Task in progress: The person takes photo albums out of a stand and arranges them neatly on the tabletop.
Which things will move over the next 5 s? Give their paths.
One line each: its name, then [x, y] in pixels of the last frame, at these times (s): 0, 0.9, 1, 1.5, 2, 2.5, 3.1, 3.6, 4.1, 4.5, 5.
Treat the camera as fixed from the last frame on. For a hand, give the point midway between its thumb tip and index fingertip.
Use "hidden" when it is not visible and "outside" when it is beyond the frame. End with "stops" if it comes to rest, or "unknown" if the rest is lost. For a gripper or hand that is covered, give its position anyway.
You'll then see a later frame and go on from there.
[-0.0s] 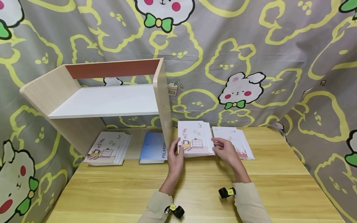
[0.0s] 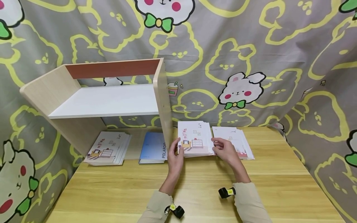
left hand: [181, 144] [181, 144] [181, 144] [181, 145] [180, 146] [180, 147] [182, 149] [181, 154] [180, 158] [180, 159] [174, 158]

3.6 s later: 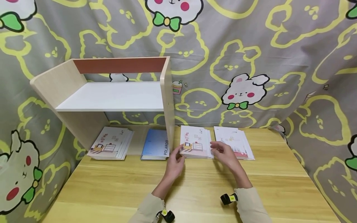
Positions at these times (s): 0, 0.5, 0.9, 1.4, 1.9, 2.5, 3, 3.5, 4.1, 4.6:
left hand: [183, 152] [182, 156] [182, 157] [176, 155] [163, 152] [150, 150] [143, 149] [140, 150] stops
right hand: [212, 147] [214, 149] [214, 147] [212, 148] [208, 149] [201, 150] [195, 152] [191, 154] [186, 156] [181, 158]

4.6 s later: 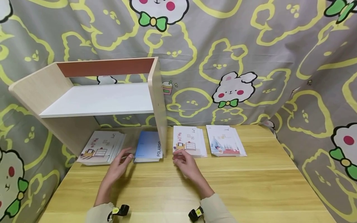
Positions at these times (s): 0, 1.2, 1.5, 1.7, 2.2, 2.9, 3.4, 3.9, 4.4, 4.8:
blue Polaroid photo albums: [148, 146] [148, 146] [148, 146] [148, 145] [148, 146] [148, 146] [148, 149] [148, 152] [146, 154] [142, 154]
left hand: [131, 152] [137, 153] [137, 152] [137, 151] [138, 151] [138, 153] [138, 155] [136, 158] [133, 161] [130, 163]
right hand: [174, 159] [163, 159] [161, 159] [160, 158] [158, 158] [158, 159] [158, 161] [157, 163] [155, 166] [153, 167]

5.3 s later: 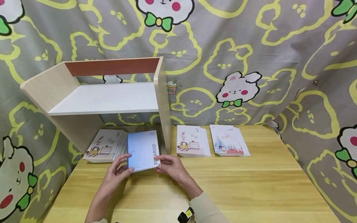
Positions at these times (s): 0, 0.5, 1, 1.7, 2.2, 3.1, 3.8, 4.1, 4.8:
blue Polaroid photo albums: [144, 151] [143, 150] [144, 150] [143, 150] [143, 149] [149, 147] [157, 144] [161, 143] [171, 140]
left hand: [131, 163] [130, 164] [129, 163] [126, 161] [125, 162] [130, 159] [139, 158] [143, 155] [154, 153]
right hand: [156, 164] [156, 159] [157, 157] [157, 157] [157, 158] [163, 155] [171, 153] [176, 152] [187, 150]

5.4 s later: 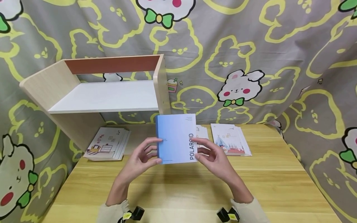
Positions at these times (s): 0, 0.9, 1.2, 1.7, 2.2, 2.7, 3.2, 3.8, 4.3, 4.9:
blue Polaroid photo albums: [177, 138] [185, 137] [188, 136] [197, 134] [201, 134] [202, 133] [206, 135] [211, 139] [214, 140] [217, 143]
left hand: [161, 152] [171, 150] [175, 149] [183, 147] [188, 146] [190, 146] [194, 147] [199, 148] [201, 150] [203, 153]
right hand: [194, 149] [204, 147] [207, 146] [216, 145] [220, 144] [223, 144] [225, 145] [231, 148] [234, 150] [236, 153]

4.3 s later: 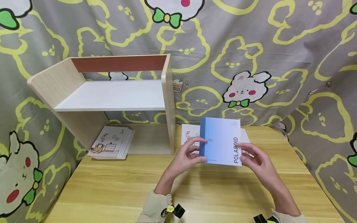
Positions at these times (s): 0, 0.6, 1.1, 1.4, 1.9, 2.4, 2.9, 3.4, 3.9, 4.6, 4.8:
blue Polaroid photo albums: [220, 141] [223, 144] [226, 146] [227, 147] [231, 149] [234, 152] [237, 154] [240, 157] [242, 161] [245, 164] [246, 166]
left hand: [207, 151] [210, 154] [213, 156] [215, 157] [218, 159] [222, 161] [225, 164] [229, 166] [231, 170] [235, 174] [236, 175]
right hand: [240, 152] [243, 155] [245, 157] [247, 158] [251, 160] [254, 162] [257, 165] [260, 169] [262, 171] [265, 174] [265, 175]

